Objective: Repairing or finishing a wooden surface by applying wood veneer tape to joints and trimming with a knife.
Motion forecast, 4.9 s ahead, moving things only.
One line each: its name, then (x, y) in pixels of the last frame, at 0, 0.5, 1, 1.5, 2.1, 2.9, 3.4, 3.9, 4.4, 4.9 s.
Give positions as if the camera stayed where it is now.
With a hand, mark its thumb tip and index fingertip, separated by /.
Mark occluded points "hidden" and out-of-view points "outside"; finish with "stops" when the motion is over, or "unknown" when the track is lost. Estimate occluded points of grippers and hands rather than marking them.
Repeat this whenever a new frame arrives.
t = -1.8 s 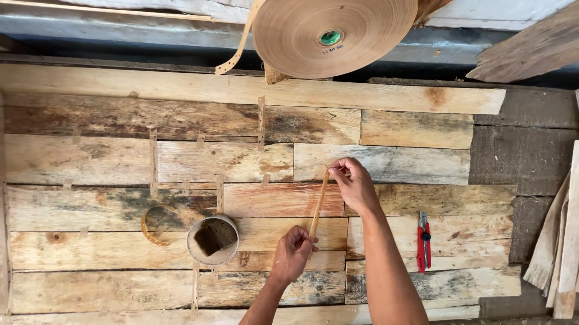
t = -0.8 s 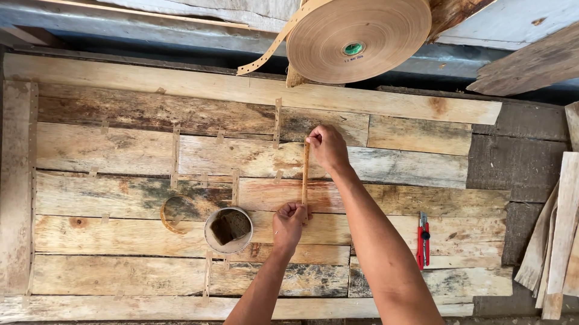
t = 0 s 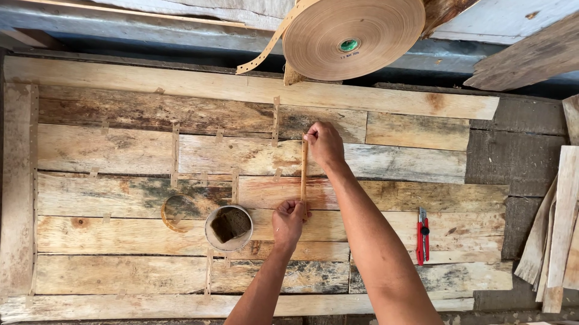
left hand: (301, 201)/(305, 206) (299, 203)/(297, 210) (299, 165)/(295, 145) (294, 169)/(294, 143) stops
right hand: (304, 135)/(312, 137) (304, 135)/(313, 132) (303, 134)/(312, 132) (308, 133)/(314, 133) (310, 130)/(316, 132) (303, 138)/(314, 142) (303, 136)/(315, 143) (301, 142)/(317, 144) (300, 146)/(318, 143) (308, 144)/(317, 144)

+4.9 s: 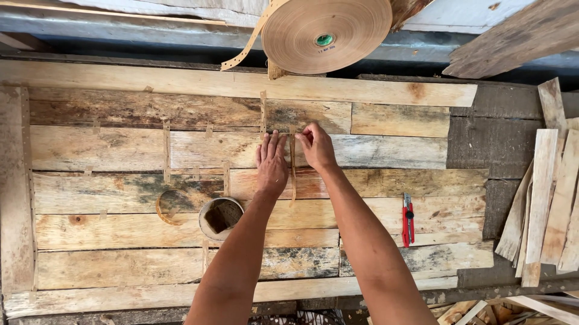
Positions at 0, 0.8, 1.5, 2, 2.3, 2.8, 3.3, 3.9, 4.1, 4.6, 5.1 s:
right hand: (295, 136)/(304, 136) (291, 139)/(304, 146) (291, 147)/(307, 146) (292, 151)/(307, 144) (292, 155)/(307, 145) (290, 157)/(306, 145) (296, 153)/(307, 155) (294, 157)/(305, 155) (292, 158)/(307, 154) (293, 158)/(303, 151) (292, 164)/(307, 153)

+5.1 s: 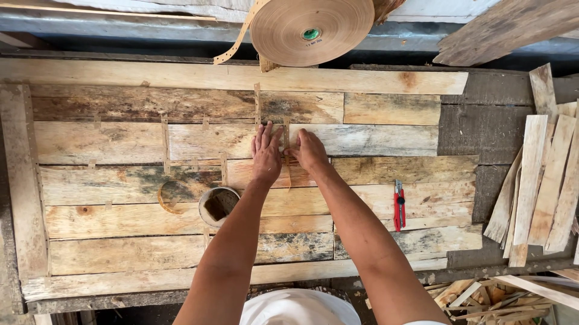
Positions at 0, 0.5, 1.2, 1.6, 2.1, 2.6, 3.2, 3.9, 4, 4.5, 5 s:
left hand: (276, 148)/(281, 127) (275, 151)/(280, 127) (273, 150)/(280, 127) (274, 148)/(280, 127) (272, 147)/(279, 126) (278, 146)/(278, 123) (280, 151)/(282, 131) (284, 143)/(279, 125) (284, 144)/(279, 123) (288, 138)/(278, 117) (283, 133)/(280, 112)
right hand: (285, 153)/(300, 142) (289, 154)/(297, 141) (284, 161)/(298, 140) (283, 163)/(298, 136) (284, 164)/(298, 138) (297, 131)/(293, 141) (285, 149)/(295, 140) stops

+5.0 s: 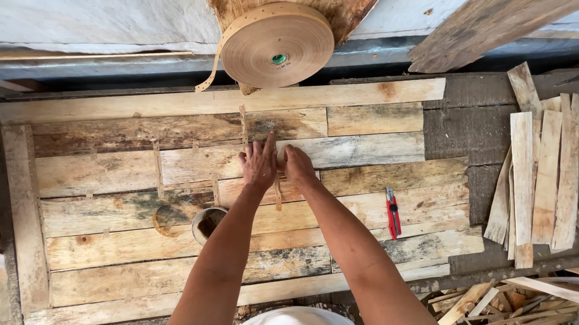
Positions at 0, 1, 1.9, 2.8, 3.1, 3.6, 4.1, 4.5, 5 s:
strip of brown veneer tape: (277, 175) (277, 176) (279, 176) (284, 185) (284, 185) (287, 198) (284, 208) (267, 218) (253, 227)
left hand: (275, 151)/(270, 132) (273, 163)/(275, 141) (278, 196)/(273, 188) (287, 194)/(288, 199) (292, 193)/(291, 198) (298, 206)/(296, 205) (282, 211)/(280, 212) (269, 223)/(266, 221) (256, 234)/(250, 222)
right hand: (278, 165)/(287, 158) (278, 165)/(289, 158) (287, 163)/(290, 155) (277, 182)/(290, 155) (276, 181)/(290, 155) (276, 181)/(290, 157) (277, 170)/(290, 156) (284, 164)/(290, 160) (261, 230)/(259, 226)

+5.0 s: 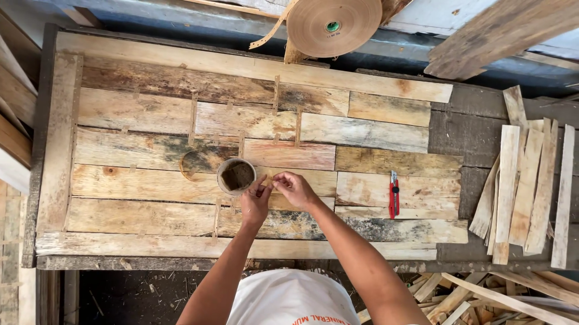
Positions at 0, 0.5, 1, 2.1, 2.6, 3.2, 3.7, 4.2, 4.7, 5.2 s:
strip of brown veneer tape: (269, 181) (256, 187) (226, 178) (276, 179) (353, 180) (384, 166) (378, 167) (354, 170) (293, 175) (292, 174)
plastic cup with sponge: (237, 176) (237, 176) (237, 176) (331, 172) (371, 171) (379, 164) (379, 164) (382, 163) (374, 165) (374, 165)
left hand: (271, 187)/(267, 177) (255, 191)/(253, 188) (224, 184)/(222, 185) (272, 187)/(271, 186) (346, 185)/(344, 182) (379, 169)/(375, 168) (379, 169)/(375, 167) (356, 174)/(352, 165) (292, 180)/(294, 183) (286, 180)/(288, 184)
right hand: (275, 185)/(274, 182) (260, 182)/(262, 180) (257, 180)/(264, 171) (342, 182)/(346, 181) (381, 182)/(384, 181) (393, 163)/(396, 159) (379, 162)/(389, 163) (398, 155)/(404, 156) (329, 165)/(328, 164) (296, 166)/(300, 165)

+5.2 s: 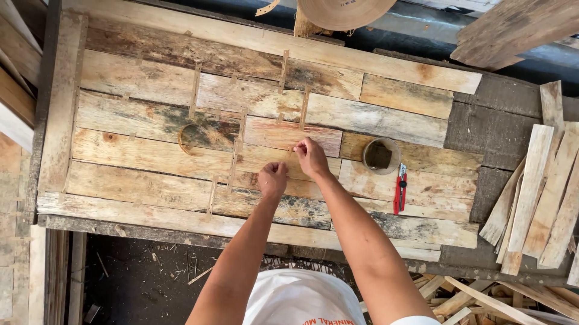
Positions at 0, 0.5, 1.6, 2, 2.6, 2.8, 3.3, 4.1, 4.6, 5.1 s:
strip of brown veneer tape: (289, 156) (287, 155) (284, 157) (284, 157) (284, 156) (279, 156) (272, 157) (271, 157) (265, 168) (287, 190)
left hand: (283, 161)/(285, 166) (283, 161)/(285, 167) (283, 159)/(284, 166) (285, 159)/(284, 164) (288, 168)/(285, 170) (276, 164)/(274, 163) (277, 165)/(274, 164) (276, 166)/(274, 165) (263, 170)/(264, 170) (283, 190)/(284, 188)
right hand: (295, 148)/(300, 147) (289, 146)/(298, 147) (282, 152)/(299, 146) (281, 154)/(298, 146) (281, 148)/(297, 146) (282, 154)/(299, 145) (284, 149)/(301, 145) (283, 144)/(301, 146) (299, 140)/(302, 140) (290, 191)/(291, 188)

